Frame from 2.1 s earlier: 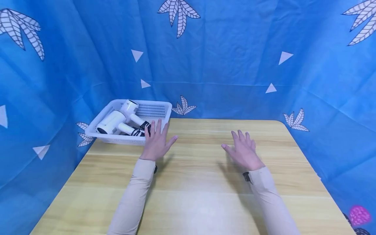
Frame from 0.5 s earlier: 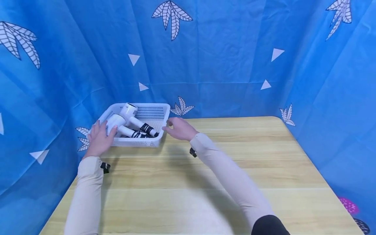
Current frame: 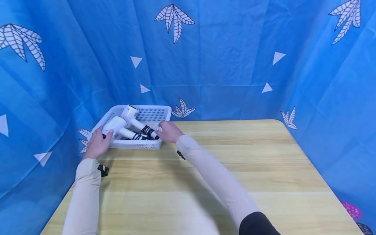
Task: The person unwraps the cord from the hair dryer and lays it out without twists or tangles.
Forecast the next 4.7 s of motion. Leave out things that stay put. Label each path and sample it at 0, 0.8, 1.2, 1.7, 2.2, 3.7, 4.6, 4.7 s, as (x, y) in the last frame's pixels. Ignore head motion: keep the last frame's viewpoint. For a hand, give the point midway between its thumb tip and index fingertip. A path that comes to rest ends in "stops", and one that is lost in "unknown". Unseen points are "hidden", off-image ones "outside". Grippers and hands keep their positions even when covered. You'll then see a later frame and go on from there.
white hair dryer with black cord: (122, 130) (122, 130) (120, 129) (121, 129) (121, 128) (131, 123) (154, 123) (157, 124)
left hand: (102, 128) (101, 128) (102, 128) (105, 127) (104, 126) (111, 122) (134, 123) (136, 123)
right hand: (154, 129) (144, 139) (142, 139) (140, 138) (142, 137) (151, 122) (181, 122) (185, 123)

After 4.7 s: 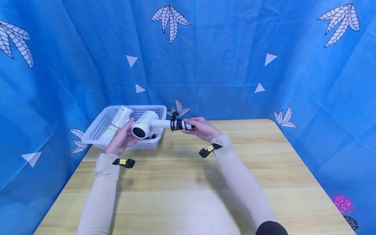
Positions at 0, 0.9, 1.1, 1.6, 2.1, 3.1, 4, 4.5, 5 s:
white hair dryer with black cord: (154, 123) (174, 131) (176, 133) (178, 133) (179, 135) (178, 134) (180, 134) (181, 136) (183, 138)
left hand: (132, 123) (155, 128) (157, 130) (160, 131) (163, 133) (161, 132) (163, 133) (164, 135) (166, 136)
right hand: (181, 123) (203, 129) (205, 130) (207, 130) (208, 130) (212, 123) (200, 144) (204, 142) (214, 133)

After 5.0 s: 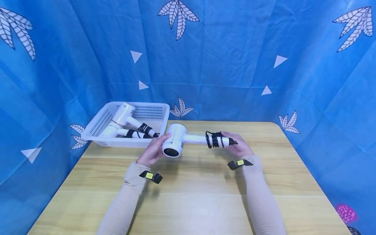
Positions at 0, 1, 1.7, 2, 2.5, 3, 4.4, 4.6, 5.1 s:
white hair dryer with black cord: (186, 138) (185, 139) (183, 137) (182, 135) (180, 134) (180, 133) (182, 135) (182, 136) (184, 137)
right hand: (219, 135) (225, 124) (218, 128) (218, 133) (218, 141) (219, 145) (219, 146) (220, 144) (224, 136)

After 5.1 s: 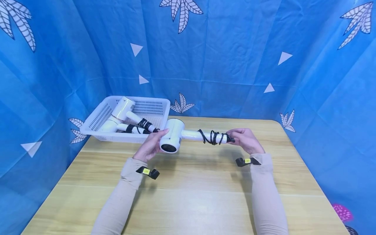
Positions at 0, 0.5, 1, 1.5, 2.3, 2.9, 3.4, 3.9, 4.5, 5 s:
right hand: (226, 134) (229, 127) (230, 124) (231, 121) (229, 120) (225, 127) (223, 137) (221, 143) (222, 146) (225, 147)

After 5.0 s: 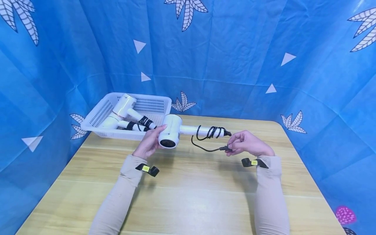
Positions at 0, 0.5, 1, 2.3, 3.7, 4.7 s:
right hand: (226, 148) (227, 145) (230, 138) (239, 120) (236, 122) (230, 135)

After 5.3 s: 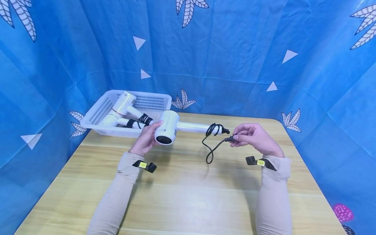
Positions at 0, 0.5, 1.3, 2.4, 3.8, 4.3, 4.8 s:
right hand: (232, 137) (233, 137) (242, 129) (258, 112) (285, 107) (281, 108) (267, 112)

